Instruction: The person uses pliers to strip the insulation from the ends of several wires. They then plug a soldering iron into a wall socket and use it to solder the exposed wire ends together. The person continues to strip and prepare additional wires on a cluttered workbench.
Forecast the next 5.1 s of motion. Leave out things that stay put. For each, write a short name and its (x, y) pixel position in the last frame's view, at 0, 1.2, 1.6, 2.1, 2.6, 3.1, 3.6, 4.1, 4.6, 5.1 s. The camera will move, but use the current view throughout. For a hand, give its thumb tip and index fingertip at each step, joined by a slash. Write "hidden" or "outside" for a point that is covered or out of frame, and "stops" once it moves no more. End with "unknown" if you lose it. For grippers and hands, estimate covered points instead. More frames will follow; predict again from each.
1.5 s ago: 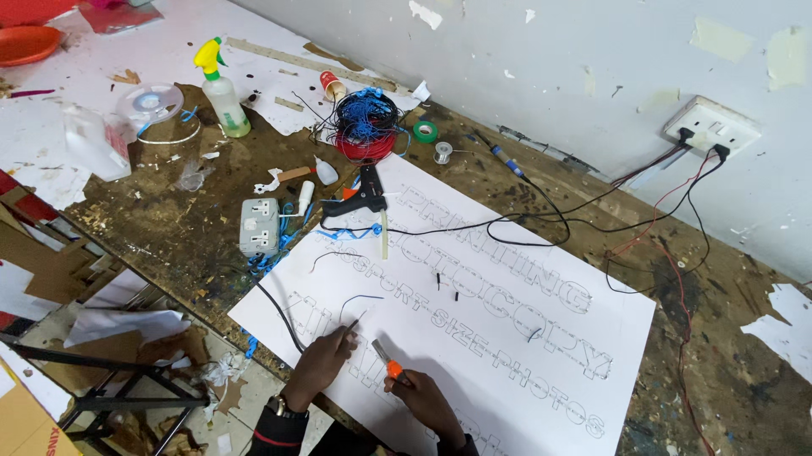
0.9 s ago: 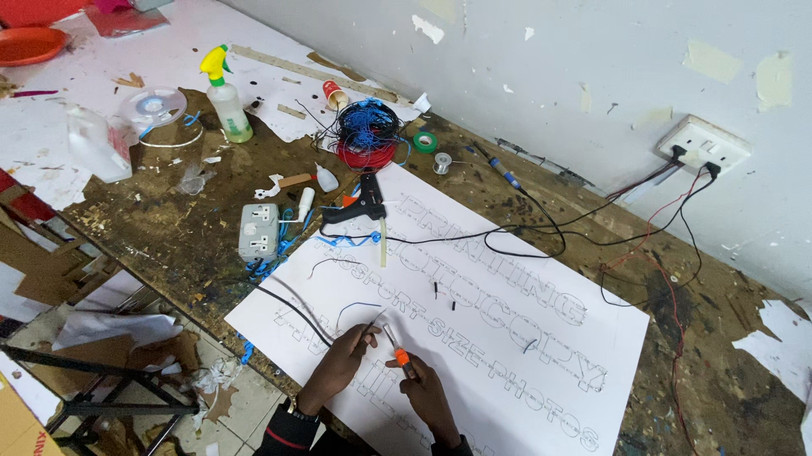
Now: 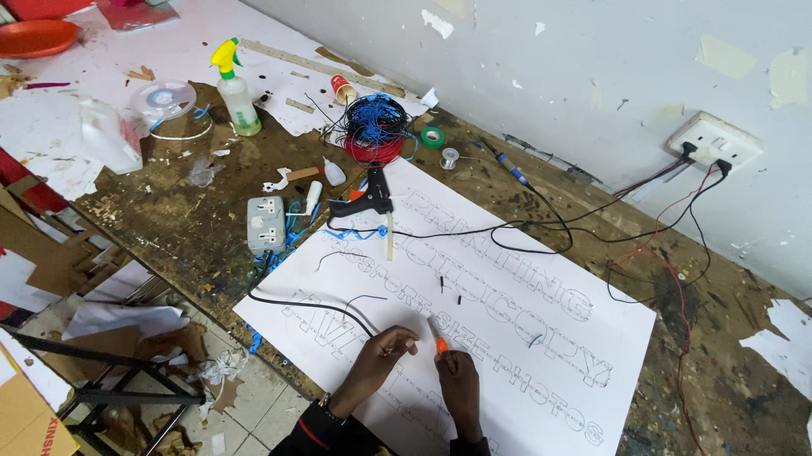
orange-handled pliers: (441, 345) (418, 336) (432, 330) stops
red utility knife: hidden (628, 415) (617, 386) (485, 359) (414, 344) (404, 335) (390, 316) (446, 293) (395, 324) (390, 321)
black two-core cable: (317, 305) (310, 314) (305, 317) (297, 313) (289, 312) (291, 309) (280, 310) (279, 317) stops
left hand: (411, 345)/(420, 347) (393, 359)/(401, 358) (390, 346)/(395, 357) (383, 333)/(392, 337) (366, 330)/(377, 332) (374, 336)/(383, 337) (364, 329)/(371, 321) (351, 338)/(361, 335) (363, 326)/(361, 343) (365, 328)/(360, 345)
right hand: (438, 361)/(442, 373) (399, 347)/(396, 355) (562, 368)/(581, 383) (492, 367)/(479, 354) (414, 356)/(414, 349) (416, 351)/(415, 353) (405, 336)/(401, 336) (438, 307)/(438, 313) (387, 329)/(403, 344) (393, 334)/(399, 343)

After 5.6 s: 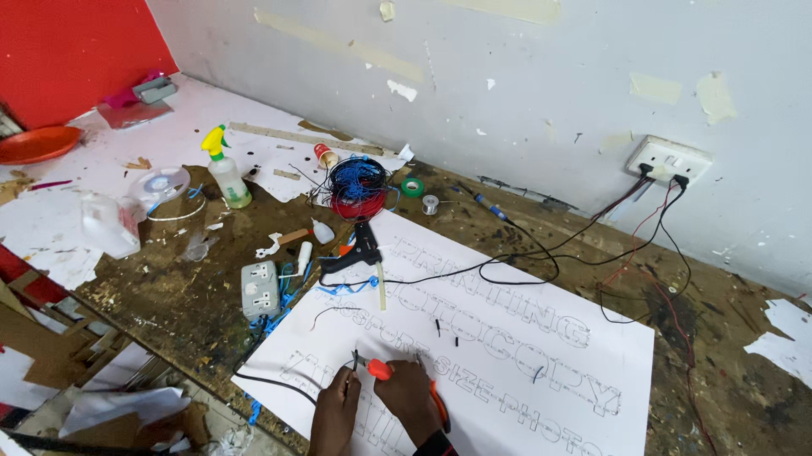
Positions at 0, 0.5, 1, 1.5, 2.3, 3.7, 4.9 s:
red utility knife: (378, 369) (438, 344) (389, 383) (392, 378) (398, 374) (388, 382) (405, 382)
left hand: (357, 380)/(356, 394) (354, 388)/(362, 403) (370, 384)/(369, 396) (381, 385)/(373, 398) (379, 382)/(370, 408) (366, 389)/(366, 385) (381, 386)/(394, 392)
right hand: (383, 380)/(385, 387) (424, 352)/(429, 361) (384, 388)/(400, 398) (390, 386)/(402, 396) (396, 379)/(404, 392) (387, 388)/(399, 399) (408, 389)/(415, 398)

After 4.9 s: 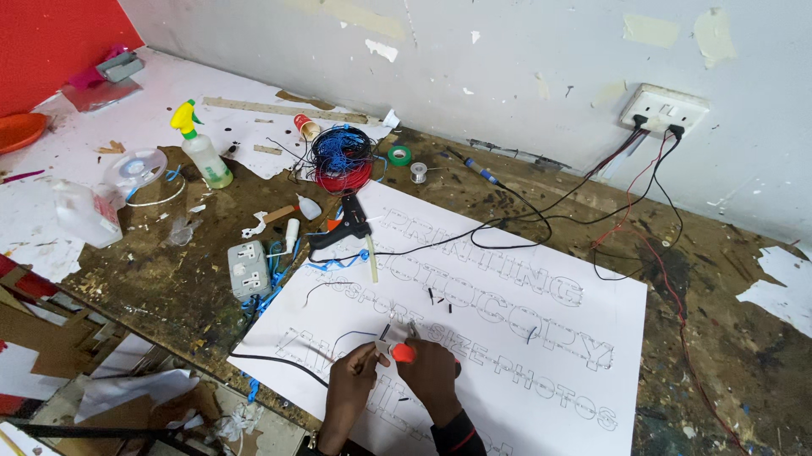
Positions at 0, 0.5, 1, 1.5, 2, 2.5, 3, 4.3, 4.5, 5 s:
red utility knife: (401, 353) (399, 353) (397, 353) (401, 357) (398, 359) (398, 356) (451, 325) (424, 340) (423, 340) (417, 346)
left hand: (377, 359)/(389, 364) (373, 361)/(379, 375) (379, 362)/(377, 367) (382, 360)/(382, 371) (381, 362)/(386, 365) (382, 363)/(381, 360) (374, 367)/(375, 360) (383, 365)/(394, 364) (372, 361)/(386, 344) (381, 365)/(393, 355)
right hand: (404, 360)/(411, 368) (407, 368)/(412, 372) (407, 367)/(415, 371) (407, 367)/(413, 375) (399, 364)/(410, 380) (405, 369)/(409, 377) (446, 336)/(457, 353) (399, 345)/(406, 358) (410, 345)/(395, 345) (394, 346)/(390, 357)

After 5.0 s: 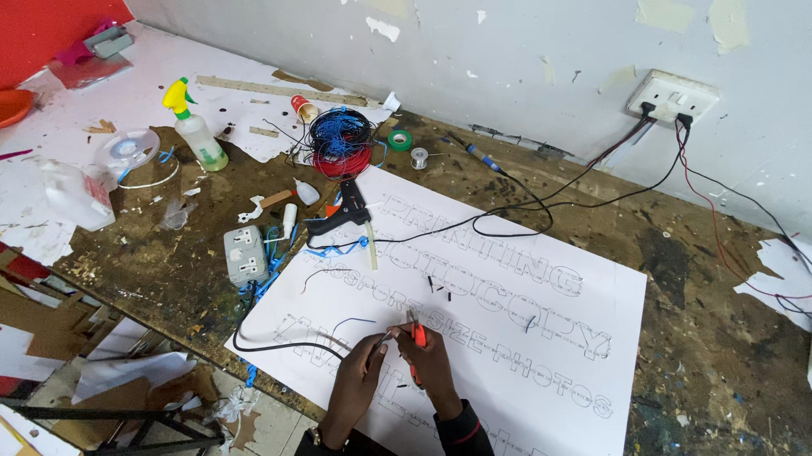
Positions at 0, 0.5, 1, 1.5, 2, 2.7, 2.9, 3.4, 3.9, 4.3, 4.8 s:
red utility knife: (419, 334) (398, 345) (398, 350) (399, 349) (439, 326) (464, 338) stops
left hand: (382, 352)/(393, 343) (377, 350)/(378, 362) (390, 356)/(374, 372) (390, 354)/(367, 375) (383, 358)/(360, 382) (386, 356)/(389, 376) (383, 354)/(393, 364) (387, 353)/(392, 365) (376, 344)/(388, 361) (368, 340)/(382, 342) (365, 342)/(372, 333)
right hand: (395, 334)/(391, 345) (393, 350)/(392, 351) (396, 359)/(395, 362) (402, 357)/(394, 353) (438, 326)/(437, 332) (397, 342)/(390, 344) (399, 338)/(397, 348) (401, 333)/(400, 344) (391, 343)/(389, 355) (409, 340)/(403, 350) (389, 354)/(385, 333)

